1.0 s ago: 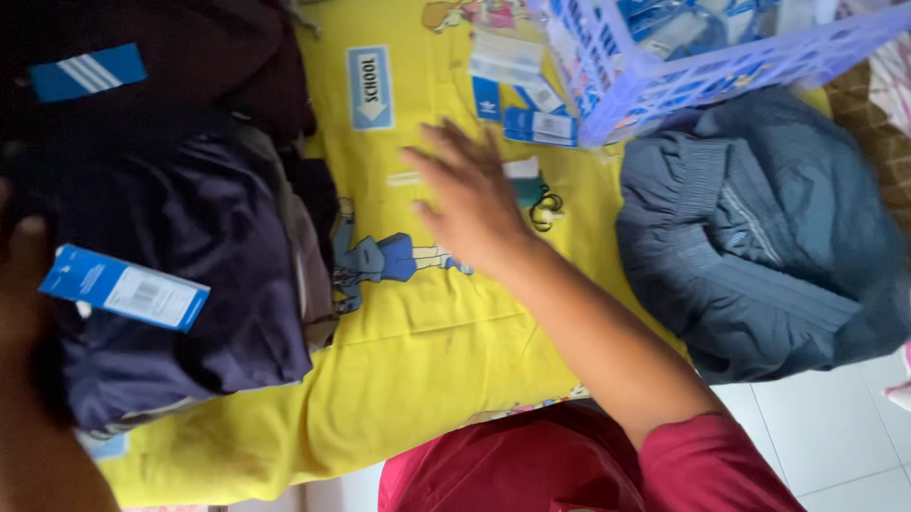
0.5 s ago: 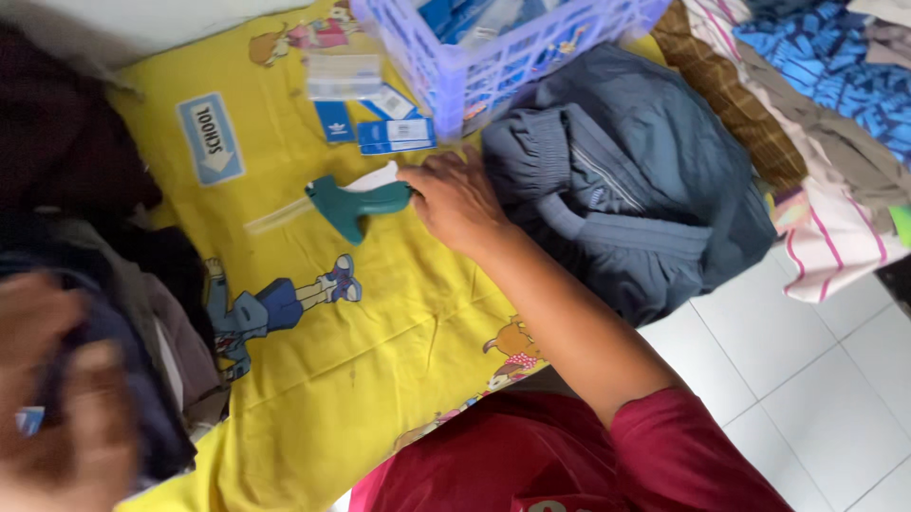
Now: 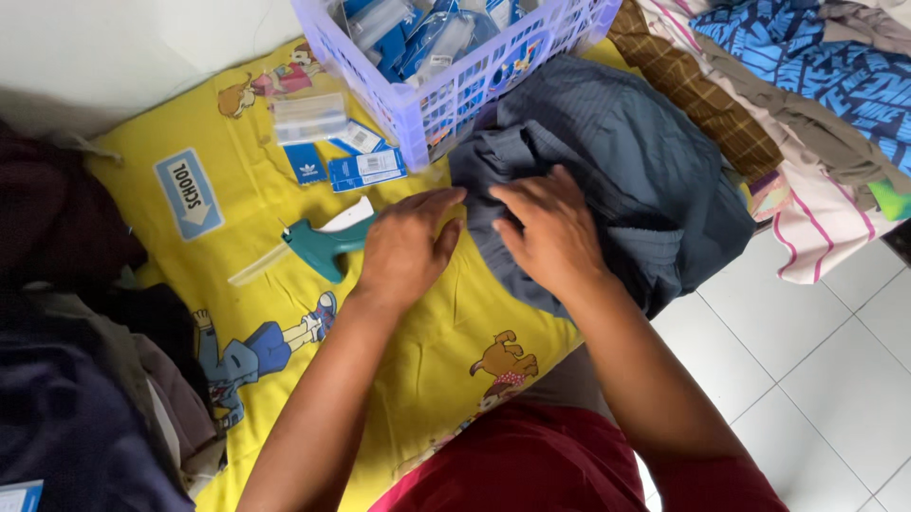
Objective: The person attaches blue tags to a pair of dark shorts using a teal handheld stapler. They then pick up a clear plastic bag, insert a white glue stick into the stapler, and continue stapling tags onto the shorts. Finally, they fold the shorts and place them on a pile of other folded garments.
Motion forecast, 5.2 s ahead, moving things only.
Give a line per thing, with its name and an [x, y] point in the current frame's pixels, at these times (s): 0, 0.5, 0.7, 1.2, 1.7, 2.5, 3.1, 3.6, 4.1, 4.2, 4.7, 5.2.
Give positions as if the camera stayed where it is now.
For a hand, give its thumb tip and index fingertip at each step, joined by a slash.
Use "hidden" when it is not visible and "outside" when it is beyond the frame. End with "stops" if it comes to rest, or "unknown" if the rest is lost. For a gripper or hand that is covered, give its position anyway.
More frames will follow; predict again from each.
dark gray-blue shorts: [605, 192] [603, 201] [606, 208] [627, 186] [610, 187] [609, 190] [672, 158] stops
left hand: [458, 222]/[464, 192] [521, 166]/[521, 117] [534, 139]/[534, 126] [598, 45]/[584, 48] [623, 165]/[614, 109] [626, 166]/[616, 98] [648, 146]/[653, 80] [714, 73]/[712, 22] [713, 68]/[705, 25] [729, 49]/[716, 12] outside outside
right hand: [497, 223]/[491, 184] [575, 245]/[605, 165] [598, 252]/[625, 192] [729, 162]/[756, 116] [613, 199]/[662, 148] [630, 191]/[685, 145] [838, 5]/[821, 9] outside outside outside outside outside

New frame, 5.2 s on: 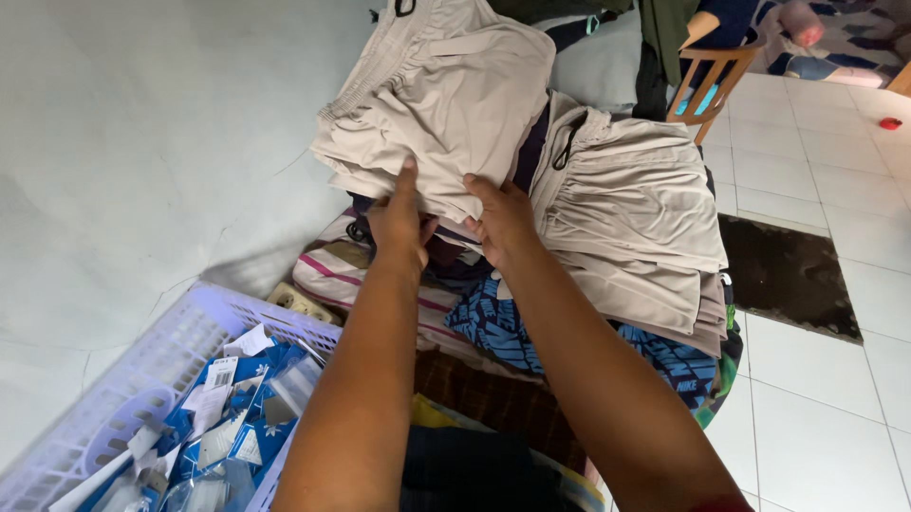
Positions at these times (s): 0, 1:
bunch of folded beige shorts: [434, 107] [429, 148]
left hand: [411, 158]/[391, 195] [392, 187]/[415, 174]
right hand: [460, 173]/[474, 177] [479, 152]/[483, 158]

